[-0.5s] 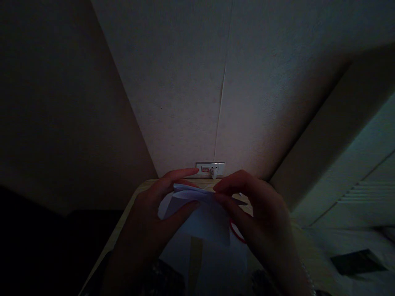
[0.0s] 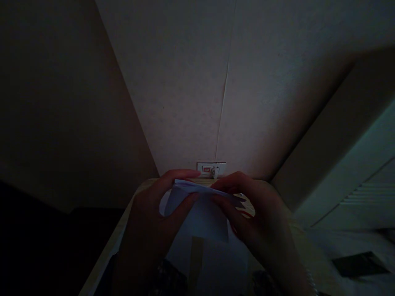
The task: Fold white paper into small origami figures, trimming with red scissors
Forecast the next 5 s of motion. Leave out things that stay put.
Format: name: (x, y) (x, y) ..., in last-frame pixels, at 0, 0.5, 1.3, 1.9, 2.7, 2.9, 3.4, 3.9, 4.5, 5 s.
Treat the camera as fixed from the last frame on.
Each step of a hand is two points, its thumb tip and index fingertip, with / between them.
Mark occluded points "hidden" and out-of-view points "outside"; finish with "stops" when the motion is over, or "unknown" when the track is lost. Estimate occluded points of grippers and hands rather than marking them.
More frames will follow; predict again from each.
folded white origami paper: (204, 207) (207, 177) (195, 168) (193, 171) (188, 169) (192, 168) (191, 171) (199, 175) (200, 182) (199, 191)
left hand: (194, 189)/(196, 176) (191, 181)/(165, 145) (190, 183)/(194, 184) (190, 186)/(192, 189) (183, 182)/(182, 184) (188, 182)/(188, 187) (184, 180)/(188, 186) (195, 184)/(195, 183) (191, 184)/(194, 188) (196, 183)/(197, 190)
right hand: (215, 194)/(215, 195) (230, 180)/(231, 185) (209, 200)/(219, 178) (224, 191)/(224, 188) (224, 189)/(220, 189) (208, 196)/(210, 190) (205, 196)/(202, 194) (206, 194)/(206, 199) (209, 195)/(209, 204) (206, 198)/(207, 212)

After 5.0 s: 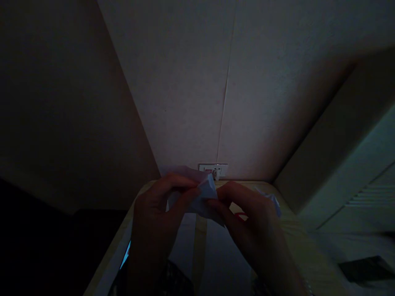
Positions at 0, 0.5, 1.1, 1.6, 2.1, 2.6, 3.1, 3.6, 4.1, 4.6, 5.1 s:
folded white origami paper: (202, 192) (204, 200) (208, 207) (209, 213) (203, 213) (213, 169) (210, 170) (209, 182) (214, 194) (224, 188) (227, 171)
left hand: (199, 185)/(200, 192) (208, 191)/(215, 195) (209, 194)/(214, 201) (212, 194)/(214, 204) (212, 196)/(221, 199) unknown
right hand: (209, 200)/(210, 214) (212, 197)/(212, 211) (209, 199)/(212, 213) (206, 200)/(213, 219) (211, 197)/(211, 205) (229, 183)/(234, 190) (219, 186)/(221, 185) (222, 187)/(224, 193) (217, 190)/(223, 192) (231, 181)/(224, 186) (234, 178)/(229, 171)

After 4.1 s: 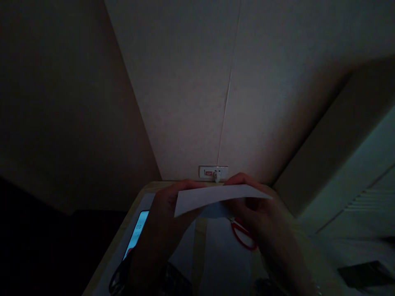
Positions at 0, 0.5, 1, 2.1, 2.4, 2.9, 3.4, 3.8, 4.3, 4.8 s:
folded white origami paper: (216, 197) (225, 190) (229, 174) (222, 188) (203, 178) (215, 182) (203, 171) (231, 180) (223, 184) (220, 195)
left hand: (211, 197)/(208, 194) (201, 187)/(189, 162) (212, 188)/(211, 171) (212, 207)/(214, 171) (195, 186)/(202, 194) (206, 189)/(206, 186) (190, 176)/(182, 173) (208, 197)/(212, 187) (212, 205)/(213, 178) (216, 201)/(213, 185)
right hand: (219, 192)/(225, 195) (233, 184)/(225, 189) (236, 181)/(231, 174) (240, 183)/(230, 173) (240, 182)/(243, 166) (226, 189)/(224, 188) (227, 189)/(222, 190) (230, 195)/(236, 191) (237, 195)/(230, 187) (250, 192)/(224, 196)

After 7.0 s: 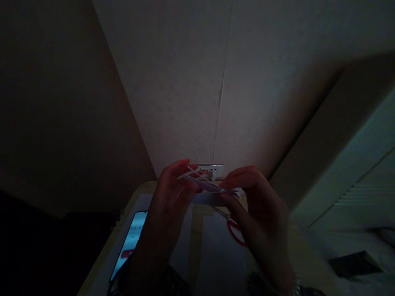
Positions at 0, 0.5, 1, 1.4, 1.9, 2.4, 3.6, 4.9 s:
folded white origami paper: (207, 187) (212, 182) (216, 186) (215, 169) (209, 172) (202, 177) (199, 188) (205, 190)
left hand: (200, 176)/(191, 165) (212, 191)/(194, 163) (179, 170)/(181, 173) (216, 180)/(218, 165) (201, 172)/(216, 165) (207, 185)/(204, 165) (193, 180)/(187, 166) (204, 185)/(197, 180)
right hand: (216, 192)/(222, 194) (230, 187)/(235, 190) (230, 185)/(235, 190) (218, 188)/(221, 186) (206, 188)/(214, 172) (212, 194)/(210, 175) (227, 200)/(209, 210) (225, 184)/(233, 196)

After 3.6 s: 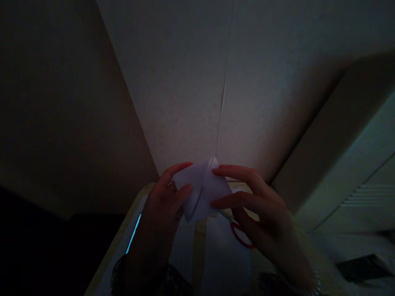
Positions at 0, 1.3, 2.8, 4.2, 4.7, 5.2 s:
folded white origami paper: (202, 188) (209, 191) (218, 220) (219, 229) stops
left hand: (197, 181)/(190, 168) (208, 186)/(200, 181) (214, 213)/(213, 208) (222, 226)/(218, 223) (223, 228)/(220, 225) (226, 232)/(219, 225)
right hand: (230, 201)/(213, 210) (228, 185)/(236, 197) (229, 219)/(225, 223) (225, 227)/(227, 228) (225, 222)/(231, 225) (223, 225)/(229, 223)

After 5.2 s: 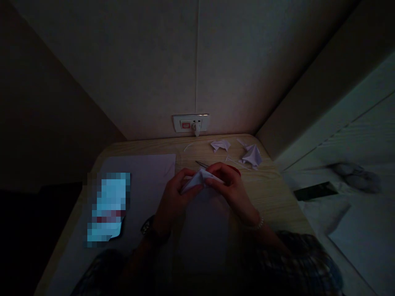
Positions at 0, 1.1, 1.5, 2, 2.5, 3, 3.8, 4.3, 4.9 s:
folded white origami paper: (202, 183) (202, 185) (201, 184) (202, 185) (201, 190) (201, 194) (202, 195) (199, 192) (200, 192)
left hand: (206, 186)/(198, 179) (209, 188)/(199, 183) (208, 185)/(199, 182) (208, 187)/(199, 183) (206, 188)/(197, 186) (206, 193)/(198, 189) (207, 192)/(199, 187) (204, 187)/(199, 183) (204, 188)/(199, 183)
right hand: (202, 179)/(209, 176) (204, 178)/(211, 180) (204, 175)/(211, 181) (204, 176)/(211, 181) (199, 178)/(206, 180) (201, 175)/(198, 174) (200, 177)/(199, 179) (200, 178)/(198, 176) (199, 177)/(197, 173)

